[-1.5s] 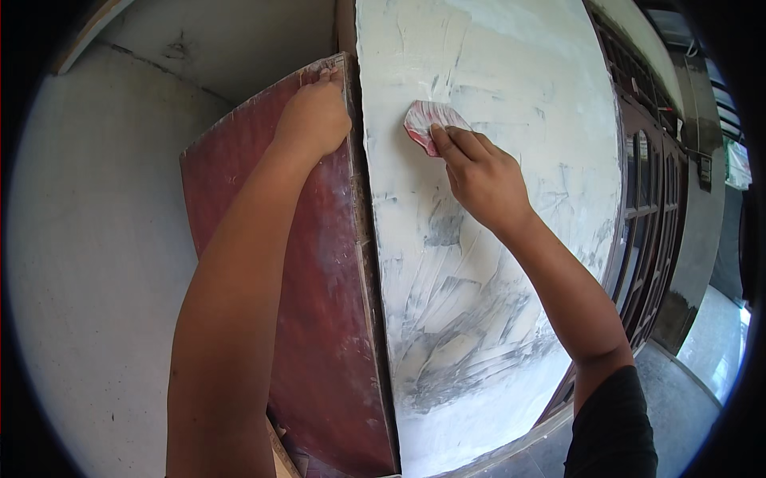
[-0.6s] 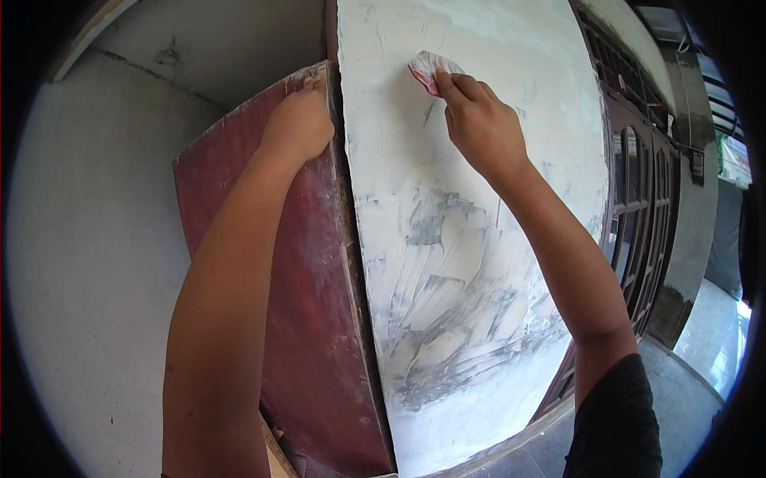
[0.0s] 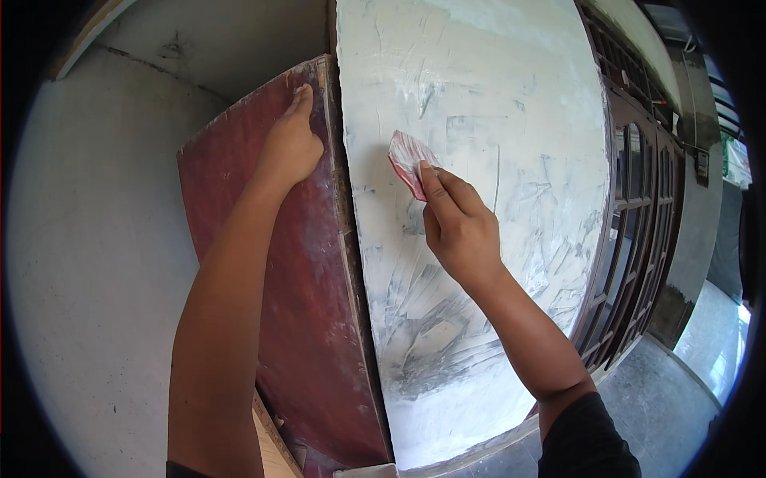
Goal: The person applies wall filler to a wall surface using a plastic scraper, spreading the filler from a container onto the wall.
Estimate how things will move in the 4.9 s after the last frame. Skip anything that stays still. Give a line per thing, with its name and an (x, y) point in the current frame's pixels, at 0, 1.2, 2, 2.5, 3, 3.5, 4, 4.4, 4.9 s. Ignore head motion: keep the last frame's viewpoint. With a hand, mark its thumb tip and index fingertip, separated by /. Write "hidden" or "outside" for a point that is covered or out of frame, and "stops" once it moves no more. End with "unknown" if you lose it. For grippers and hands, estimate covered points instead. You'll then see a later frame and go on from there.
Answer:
red plastic scraper: (413, 164) (400, 154) (434, 187) (441, 197) (442, 208) (433, 154) (413, 161) (408, 154) (420, 160)
right hand: (434, 204)/(418, 168) (406, 188)/(399, 158) (447, 222)/(447, 193) (457, 213)/(450, 198) (449, 218)/(448, 216) (451, 151)/(439, 150) (420, 160)/(421, 155) (423, 140)/(411, 140) (440, 155)/(421, 151)

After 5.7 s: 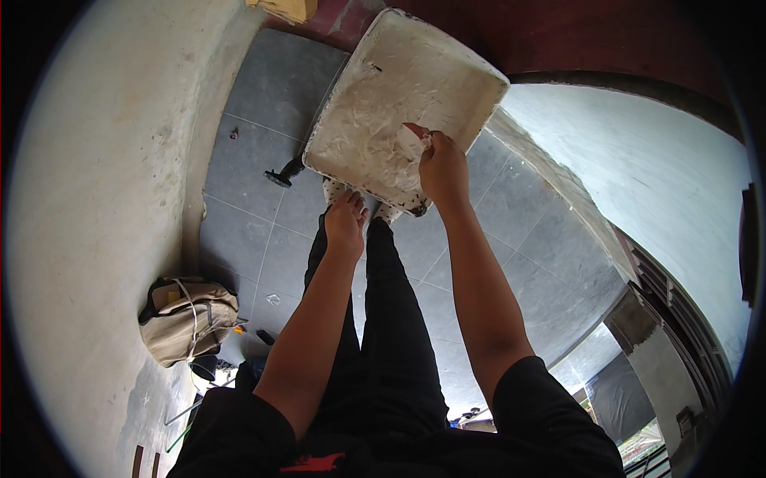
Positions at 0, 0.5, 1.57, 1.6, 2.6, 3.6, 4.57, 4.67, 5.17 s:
red plastic scraper: (414, 140) (422, 145) (416, 150) (421, 147) (396, 144) (439, 129) (423, 110) (407, 109) (401, 109)
left hand: (349, 197)/(352, 187) (352, 202)/(354, 191) (312, 177)/(317, 174) (310, 176)/(315, 172) (312, 107)/(327, 115) (338, 91)/(354, 115) (340, 85)/(359, 114) stops
right hand: (429, 147)/(429, 138) (440, 147)/(439, 144) (436, 162)/(422, 151) (441, 163)/(429, 149) (411, 159)/(396, 149) (450, 134)/(447, 141) (432, 113)/(432, 118) (419, 111)/(418, 118) (409, 113)/(407, 122)

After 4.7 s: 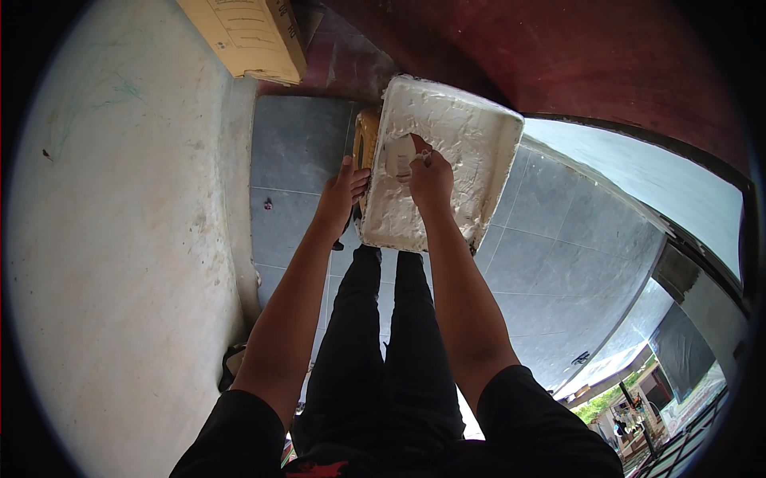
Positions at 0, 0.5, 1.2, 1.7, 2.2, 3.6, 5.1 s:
red plastic scraper: (407, 157) (402, 158) (428, 153) (424, 157) (405, 153) (511, 180) hidden
right hand: (419, 157)/(419, 162) (411, 161)/(410, 169) (439, 155)/(439, 151) (435, 160)/(433, 159) (411, 157)/(407, 151) (536, 202)/(518, 167) unknown

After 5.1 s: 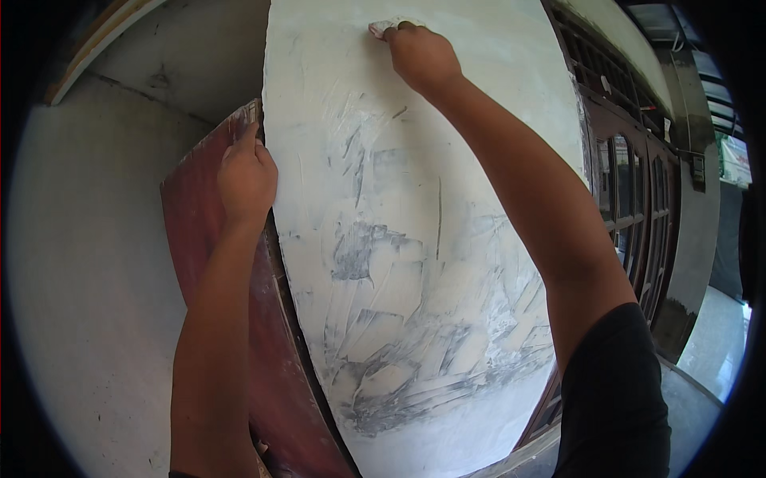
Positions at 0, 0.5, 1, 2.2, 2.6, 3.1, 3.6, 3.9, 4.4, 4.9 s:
red plastic scraper: (384, 30) (412, 19) (426, 13) (412, 27) (381, 97) (370, 59) (380, 31) (372, 72) (369, 149) (373, 53)
right hand: (400, 46)/(394, 40) (429, 38)/(420, 31) (438, 24)/(436, 21) (434, 45)/(422, 33) (404, 115)/(392, 100) (398, 80)/(389, 72) (404, 46)/(392, 39) (405, 76)/(387, 64) (397, 166)/(380, 146) (398, 75)/(388, 63)

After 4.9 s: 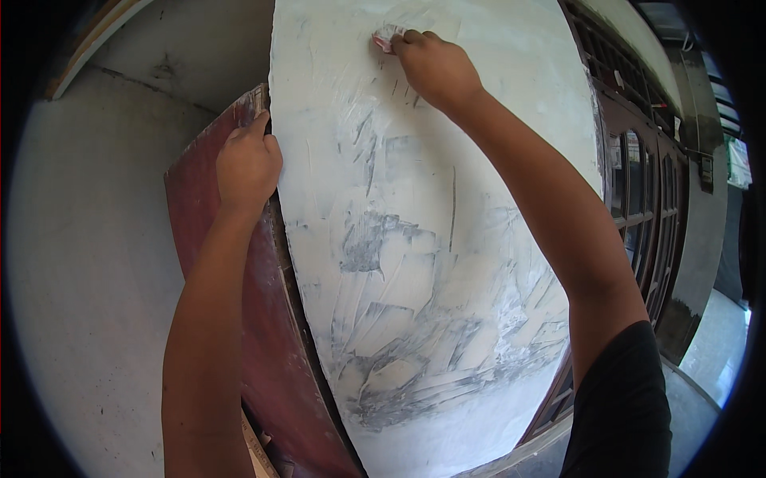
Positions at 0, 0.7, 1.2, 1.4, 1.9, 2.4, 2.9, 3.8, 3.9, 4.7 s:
red plastic scraper: (389, 38) (393, 175) (416, 40) (387, 131) (398, 125) (432, 31) (413, 57) (409, 68) (395, 123) (374, 284)
right hand: (415, 61)/(404, 49) (415, 193)/(402, 167) (438, 59)/(429, 46) (411, 149)/(397, 124) (419, 158)/(404, 134) (454, 60)/(444, 42) (449, 79)/(436, 61) (431, 104)/(427, 89) (409, 155)/(398, 129) (389, 314)/(375, 284)

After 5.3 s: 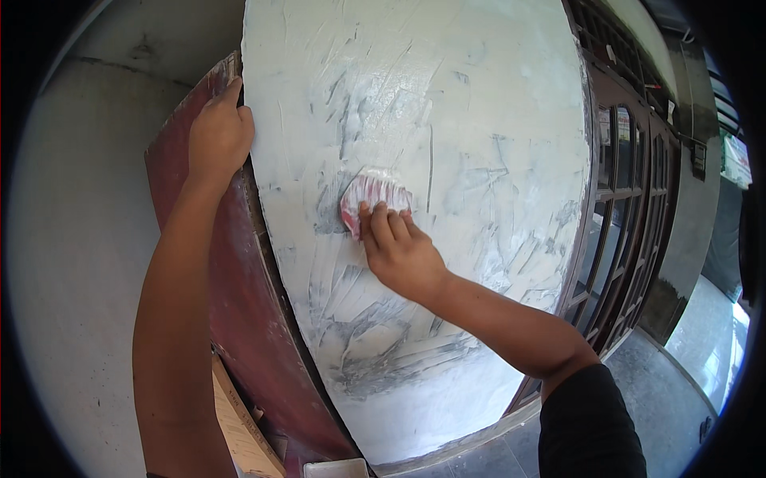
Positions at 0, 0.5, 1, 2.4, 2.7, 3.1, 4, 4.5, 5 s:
red plastic scraper: (373, 202) (417, 241) (388, 406) outside outside outside outside outside outside
left hand: (240, 107)/(237, 81) (234, 143)/(227, 114) (324, 453)/(316, 441) outside outside outside outside unknown
right hand: (384, 235)/(373, 204) (439, 257)/(424, 242) (405, 409)/(393, 403) outside outside outside outside outside outside

